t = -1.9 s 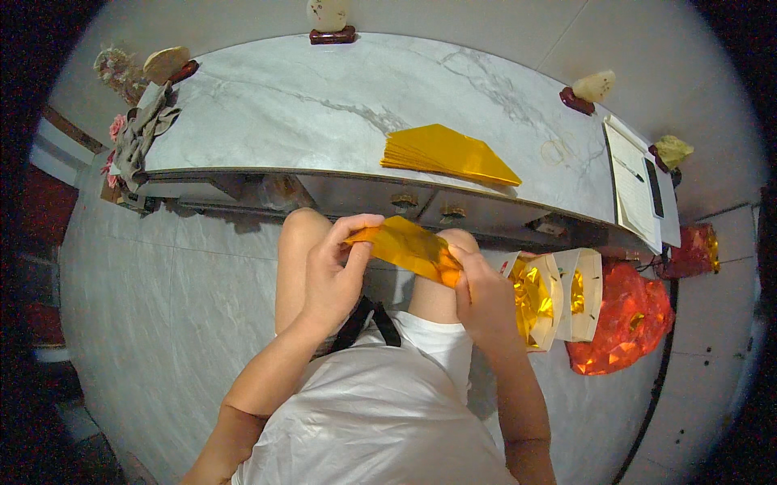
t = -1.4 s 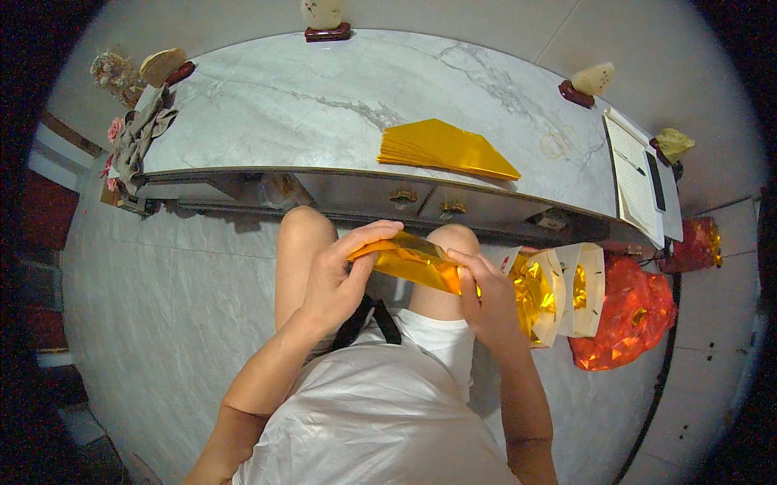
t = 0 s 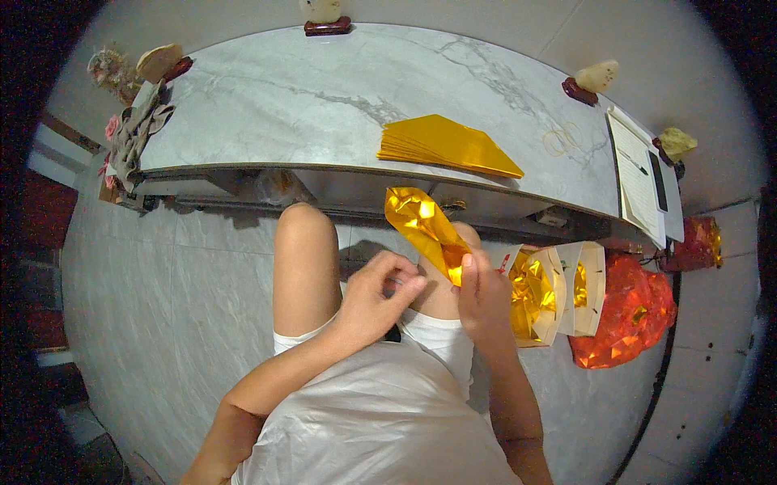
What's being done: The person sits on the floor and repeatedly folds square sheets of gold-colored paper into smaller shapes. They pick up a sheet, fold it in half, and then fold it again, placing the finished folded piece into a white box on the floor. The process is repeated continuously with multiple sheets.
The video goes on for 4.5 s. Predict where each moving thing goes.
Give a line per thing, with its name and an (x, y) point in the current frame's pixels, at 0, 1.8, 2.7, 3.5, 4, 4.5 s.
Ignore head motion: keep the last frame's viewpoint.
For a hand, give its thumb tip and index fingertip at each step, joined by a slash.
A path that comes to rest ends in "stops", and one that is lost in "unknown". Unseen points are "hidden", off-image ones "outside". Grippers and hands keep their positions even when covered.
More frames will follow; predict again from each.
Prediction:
gold foil paper sheet: (427, 232) (428, 295) (418, 275) hidden hidden hidden
left hand: (418, 279)/(411, 272) (419, 267)/(403, 268) (386, 242)/(381, 254) (461, 460)/(470, 431) outside outside
right hand: (466, 259)/(460, 254) (455, 262)/(459, 262) (461, 275)/(473, 276) (537, 311)/(529, 321) (547, 302)/(544, 305) (514, 178)/(520, 163)

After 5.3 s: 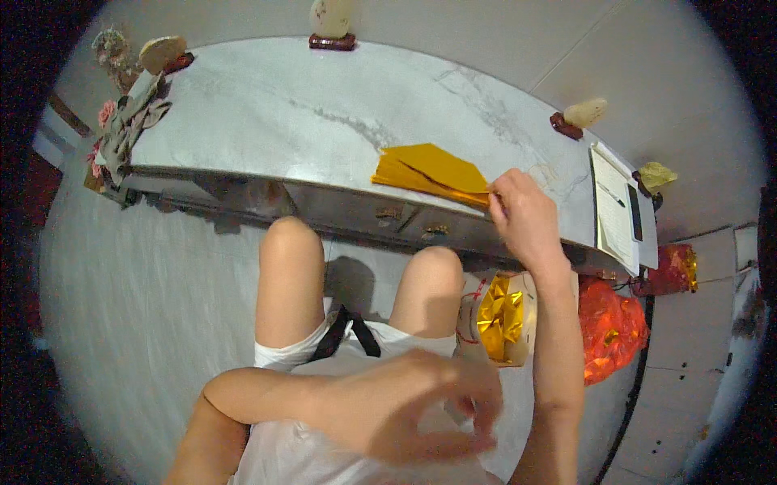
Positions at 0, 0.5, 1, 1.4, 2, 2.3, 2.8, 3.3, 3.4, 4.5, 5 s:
gold foil paper sheet: (437, 166) (388, 227) (400, 241) (367, 255) (400, 274) (402, 279) (404, 292) (405, 292) (405, 291) hidden hidden
left hand: (480, 443)/(480, 427) (422, 251)/(433, 269) (414, 272)/(424, 271) (407, 290)/(412, 287) (361, 270)/(382, 250) (363, 274)/(387, 253) (370, 280)/(387, 261) (364, 288)/(378, 262) (367, 291)/(378, 261) (405, 321)/(415, 294) (402, 325)/(415, 307)
right hand: (492, 197)/(498, 192) (444, 276)/(455, 269) (422, 302)/(445, 285) (431, 294)/(436, 268) (454, 299)/(452, 266) (459, 298)/(451, 276) (450, 300)/(448, 284) (448, 287)/(445, 272) (448, 282)/(446, 266) (535, 346)/(538, 346) (527, 252)/(532, 239)

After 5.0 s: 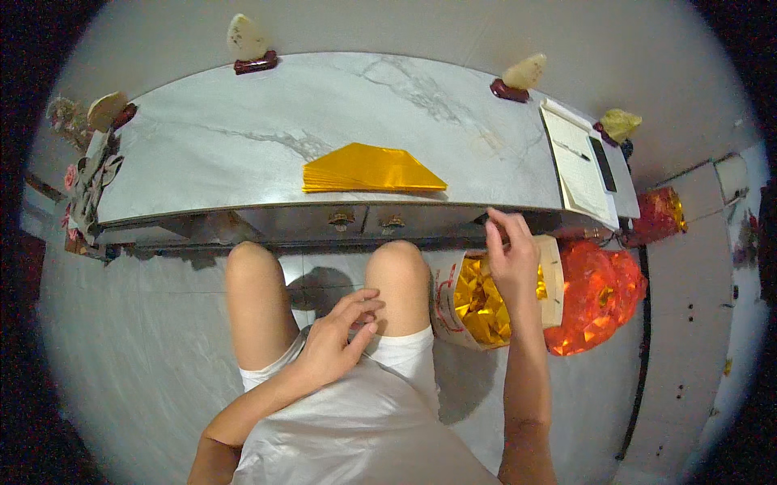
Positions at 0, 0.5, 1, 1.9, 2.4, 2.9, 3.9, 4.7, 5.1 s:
gold foil paper sheet: (370, 165) (370, 165) (370, 165) (315, 287) (340, 277) (351, 281) (354, 300) stops
left hand: (370, 327)/(380, 307) (368, 325)/(376, 307) (371, 325)/(377, 310) (373, 297)/(358, 258) (293, 286)/(308, 256) (307, 296)/(323, 265) (313, 295)/(329, 278) (323, 302)/(322, 264) (321, 293)/(329, 273)
right hand: (488, 229)/(491, 215) (428, 190)/(429, 170) (429, 185)/(431, 170) (381, 297)/(376, 278) (399, 297)/(393, 271) (409, 298)/(396, 262) (399, 298)/(391, 282) (393, 293)/(394, 268) (392, 297)/(387, 272)

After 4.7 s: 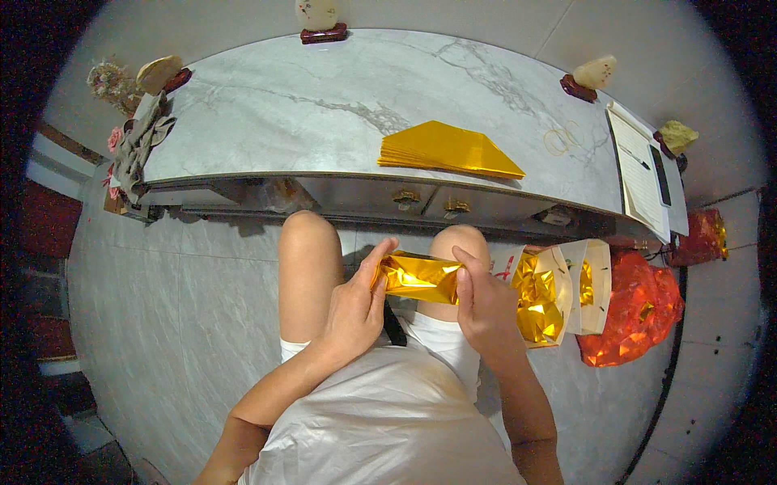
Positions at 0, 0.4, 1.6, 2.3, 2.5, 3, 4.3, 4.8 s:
gold foil paper sheet: (420, 278) (418, 283) (568, 262) (549, 260) (547, 266) hidden hidden hidden
gold foil paper sheet: hidden hidden (444, 148) (444, 148) (444, 148) (444, 148) (441, 147) (426, 177)
left hand: (382, 279)/(387, 240) (382, 270)/(392, 250) (510, 309)/(510, 297) (502, 311)/(503, 297) (502, 312)/(503, 299) (502, 313)/(498, 304) (470, 295)/(475, 287) (449, 239)/(464, 248)
right hand: (456, 277)/(459, 252) (455, 281)/(453, 255) (590, 271)/(595, 262) (550, 265)/(555, 257) (547, 274)/(549, 263) (551, 273)/(551, 270) (506, 171)/(506, 160) (482, 213)/(484, 201)

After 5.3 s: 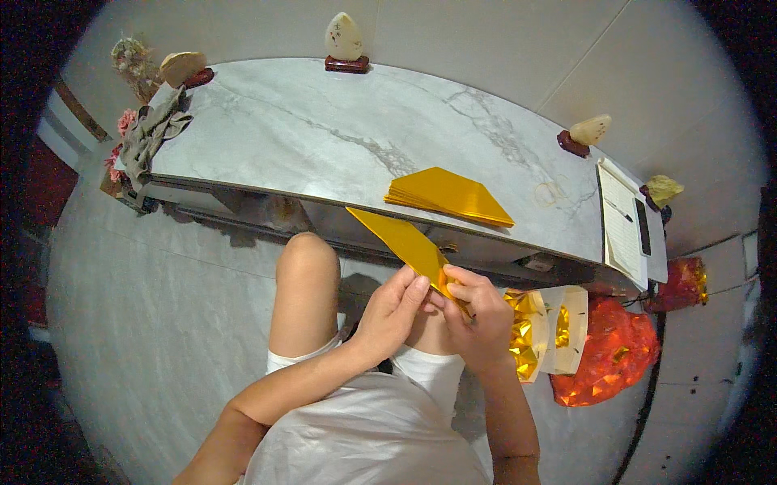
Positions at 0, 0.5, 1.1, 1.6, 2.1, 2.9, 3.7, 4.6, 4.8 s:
gold foil paper sheet: (408, 247) (407, 262) (402, 279) (410, 285) (412, 299) (417, 296) (465, 318) hidden hidden
left hand: (423, 276)/(438, 279) (402, 265)/(396, 231) (374, 272)/(390, 253) (372, 276)/(397, 255) (382, 283)/(400, 265) (385, 298)/(394, 267) (421, 327)/(426, 286) (421, 326)/(435, 307) (419, 325)/(431, 309)
right hand: (439, 298)/(453, 286) (446, 313)/(454, 298) (429, 311)/(442, 275) (461, 311)/(453, 281) (461, 307)/(454, 296) (453, 284)/(456, 277) (497, 318)/(499, 311) (560, 307)/(564, 301) (529, 245)/(536, 228)

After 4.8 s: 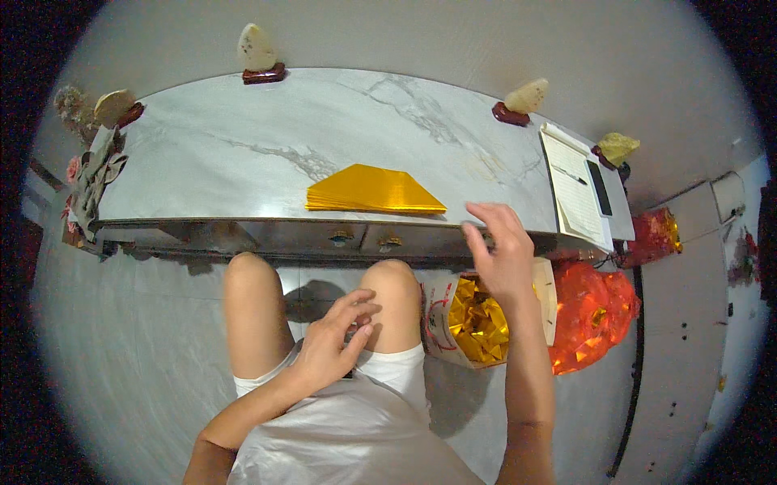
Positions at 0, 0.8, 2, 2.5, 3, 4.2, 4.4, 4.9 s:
gold foil paper sheet: (371, 187) (371, 187) (370, 187) (366, 181) (327, 255) (348, 288) (356, 295) (363, 306)
left hand: (368, 328)/(377, 310) (361, 325)/(368, 309) (361, 323)/(367, 310) (362, 289)/(371, 280) (361, 288)/(368, 289) (312, 288)/(326, 263) (317, 296)/(338, 274) (325, 298)/(342, 278)
right hand: (470, 228)/(474, 210) (419, 210)/(425, 190) (423, 209)/(420, 196) (416, 209)/(410, 189) (377, 297)/(370, 272) (411, 315)/(403, 283) (408, 308)/(399, 283) (412, 312)/(405, 298)

